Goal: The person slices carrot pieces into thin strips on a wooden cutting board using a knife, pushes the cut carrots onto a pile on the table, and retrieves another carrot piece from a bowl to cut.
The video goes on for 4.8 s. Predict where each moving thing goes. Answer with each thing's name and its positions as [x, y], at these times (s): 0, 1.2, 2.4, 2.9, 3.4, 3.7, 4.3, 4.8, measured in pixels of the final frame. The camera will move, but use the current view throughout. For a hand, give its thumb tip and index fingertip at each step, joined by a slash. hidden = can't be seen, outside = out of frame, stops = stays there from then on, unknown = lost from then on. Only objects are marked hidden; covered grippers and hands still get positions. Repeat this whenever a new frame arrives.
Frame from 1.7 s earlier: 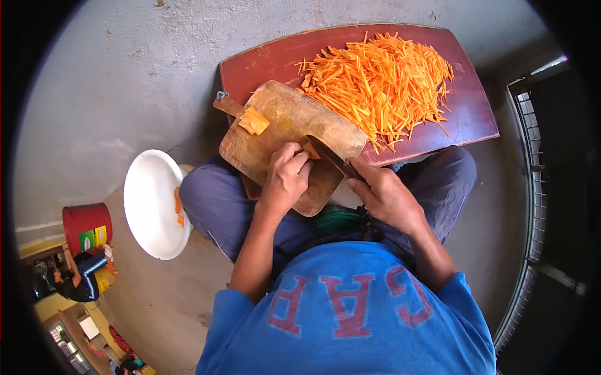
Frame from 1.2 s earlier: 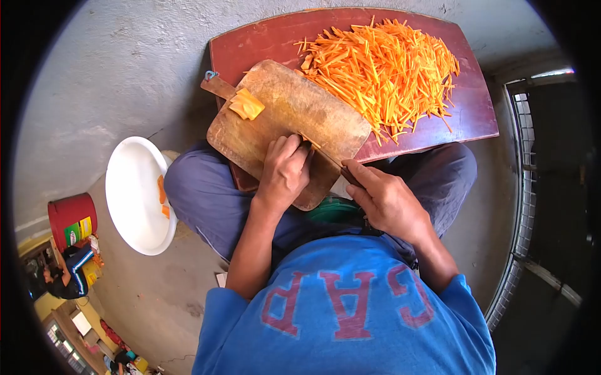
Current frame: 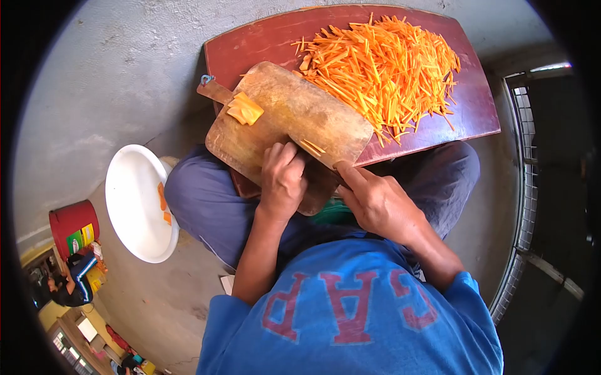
kitchen knife with patterned blade: [321, 163] [318, 165] [376, 102] [385, 97] [393, 100] [376, 108] [355, 126] [349, 132]
small carrot piece: [311, 148] [311, 148] [366, 109] hidden hidden hidden hidden hidden
broad carrot slice: [243, 111] [243, 111] [243, 111] [243, 111] [245, 110] [246, 109] [295, 146] [305, 140]
narrow carrot slice: [249, 104] [249, 104] [249, 104] [249, 104] [251, 104] [253, 104] [278, 117] [271, 117]
left hand: [300, 169]/[303, 161] [301, 168]/[301, 164] [297, 157]/[298, 153] [360, 85]/[357, 53] [295, 55]/[306, 40] [256, 117]/[244, 92] [309, 162]/[296, 129] [281, 147]/[278, 122]
right hand: [340, 191]/[336, 165] [338, 193]/[338, 172] [388, 124]/[385, 110] [394, 136]/[386, 109] [400, 136]/[400, 107] [397, 142]/[391, 114] [379, 155]/[371, 127] [369, 154]/[364, 127]

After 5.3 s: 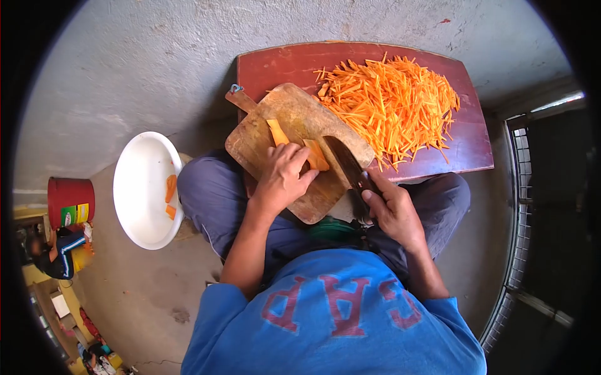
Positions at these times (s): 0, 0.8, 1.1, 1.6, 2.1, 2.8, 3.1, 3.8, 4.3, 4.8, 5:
kitchen knife with patterned blade: [350, 170] [333, 170] [332, 174] [329, 172] [329, 169] [324, 164] [316, 156] [320, 164] [313, 158] [312, 158] [318, 167]
broad carrot slice: [316, 156] [309, 156] [308, 155] [306, 153] [307, 152] [305, 152] [303, 151] [305, 152] [312, 153] [312, 153] [312, 158]
left hand: [311, 173]/[308, 151] [310, 173]/[313, 161] [312, 174]/[316, 162] [312, 175]/[315, 163] [314, 171]/[317, 159] [311, 171]/[315, 158] stops
right hand: [362, 193]/[363, 175] [346, 196]/[347, 170] [346, 201]/[346, 175] [342, 207]/[343, 176] [341, 198]/[340, 173] [338, 192]/[338, 170] [330, 184]/[329, 162] [330, 189]/[330, 169] [324, 184]/[326, 167] [324, 186]/[327, 171] [328, 190]/[332, 176]

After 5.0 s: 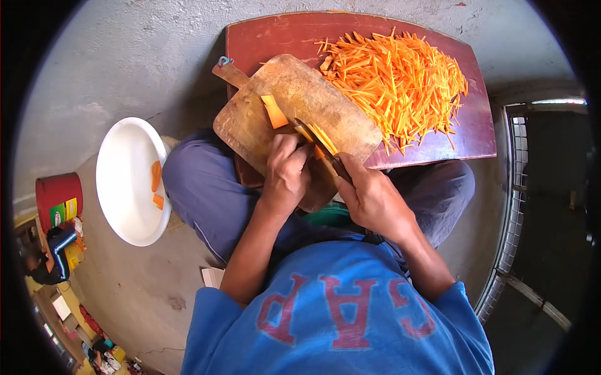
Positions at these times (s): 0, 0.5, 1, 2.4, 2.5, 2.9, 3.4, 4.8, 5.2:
kitchen knife with patterned blade: [325, 155] [317, 147] [320, 151] [325, 158] [332, 153] [325, 163] [336, 161] [331, 164] [331, 165]
right hand: [337, 181]/[341, 164] [329, 178]/[333, 163] [333, 182]/[332, 161] [337, 184]/[337, 168] [345, 184]/[345, 169] [338, 188]/[338, 172] [349, 190]/[349, 172] [344, 191]/[346, 177] [344, 192]/[348, 178]

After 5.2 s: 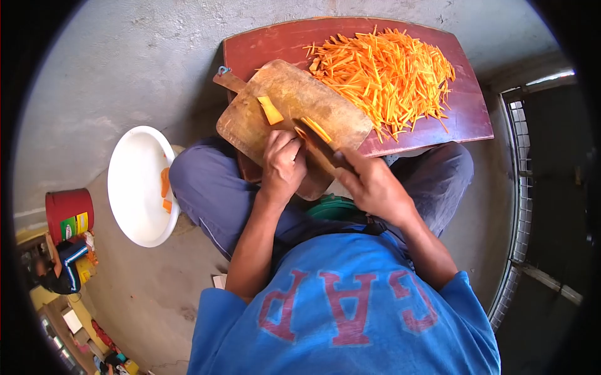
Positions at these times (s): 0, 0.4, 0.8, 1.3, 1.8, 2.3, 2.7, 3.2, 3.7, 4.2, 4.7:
kitchen knife with patterned blade: [322, 148] [330, 153] [337, 166] [340, 163] [332, 158] [342, 118] [362, 88] [379, 97] [391, 94] [385, 92] [358, 125]
narrow carrot slice: [269, 110] [269, 110] [269, 110] [269, 110] [270, 109] [270, 108] [263, 103] [263, 103] [263, 103] [265, 105] [289, 129]
left hand: [300, 146]/[302, 142] [304, 132]/[298, 120] [318, 135]/[316, 107] [332, 151]/[328, 120] [301, 118]/[300, 103] [281, 115]/[271, 98] [313, 109]/[307, 99] [332, 54]/[326, 41] [338, 99]/[335, 97] [284, 110]/[275, 87] [296, 140]/[289, 115]
right hand: [336, 172]/[340, 160] [354, 185]/[348, 163] [354, 195]/[342, 171] [352, 192]/[341, 169] [351, 188]/[341, 165] [358, 133]/[359, 129] [381, 115]/[372, 93] [391, 130]/[386, 104] [404, 122]/[406, 101] [400, 119]/[399, 99] [378, 151]/[372, 132]

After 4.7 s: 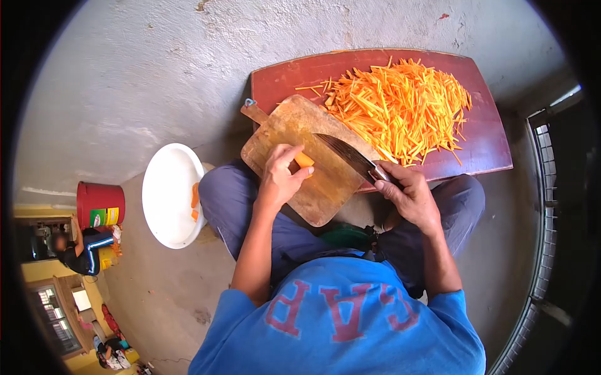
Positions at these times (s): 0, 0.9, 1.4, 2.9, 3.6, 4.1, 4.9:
kitchen knife with patterned blade: [358, 160] [338, 183] [348, 172] [310, 165] [309, 165] stops
narrow carrot slice: [303, 160] [313, 169] [321, 163] [309, 159] [309, 158] [312, 165] [313, 160]
left hand: [308, 171]/[302, 147] [306, 167]/[305, 155] [317, 169]/[312, 150] [309, 181]/[313, 170] [307, 179]/[312, 169] [307, 180]/[310, 173] [304, 185]/[304, 183]
right hand: [374, 185]/[371, 167] [353, 199]/[354, 186] [361, 190]/[364, 175] [323, 193]/[322, 170] [325, 193]/[324, 173] [323, 198]/[324, 177] [322, 194]/[321, 171]

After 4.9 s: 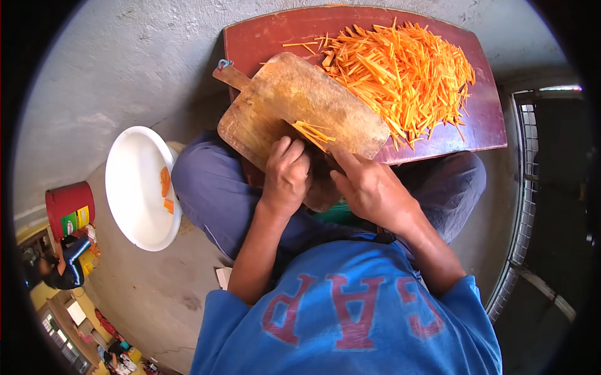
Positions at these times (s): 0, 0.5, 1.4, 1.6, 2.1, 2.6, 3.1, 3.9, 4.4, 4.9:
kitchen knife with patterned blade: [316, 150] [318, 155] [325, 165] [319, 158] [325, 167] [342, 155] [371, 86] [366, 92] [395, 88] [407, 99]
narrow carrot slice: [313, 134] [313, 138] [314, 139] [314, 137] [315, 139] [315, 143] [356, 87] hidden hidden hidden
left hand: [305, 165]/[305, 163] [305, 168]/[311, 157] [304, 169]/[306, 164] [303, 167]/[308, 157] [303, 167]/[306, 156] [300, 150]/[301, 147] [296, 149]/[294, 146] [308, 145]/[304, 134] [386, 87]/[388, 55] [383, 80]/[384, 51]
right hand: [335, 180]/[333, 153] [338, 190]/[335, 165] [343, 191]/[345, 173] [337, 186]/[339, 168] [343, 195]/[341, 170] [356, 187]/[355, 164] [383, 105]/[384, 96] [376, 102]/[371, 101] [403, 121]/[407, 111] [407, 130]/[409, 116]

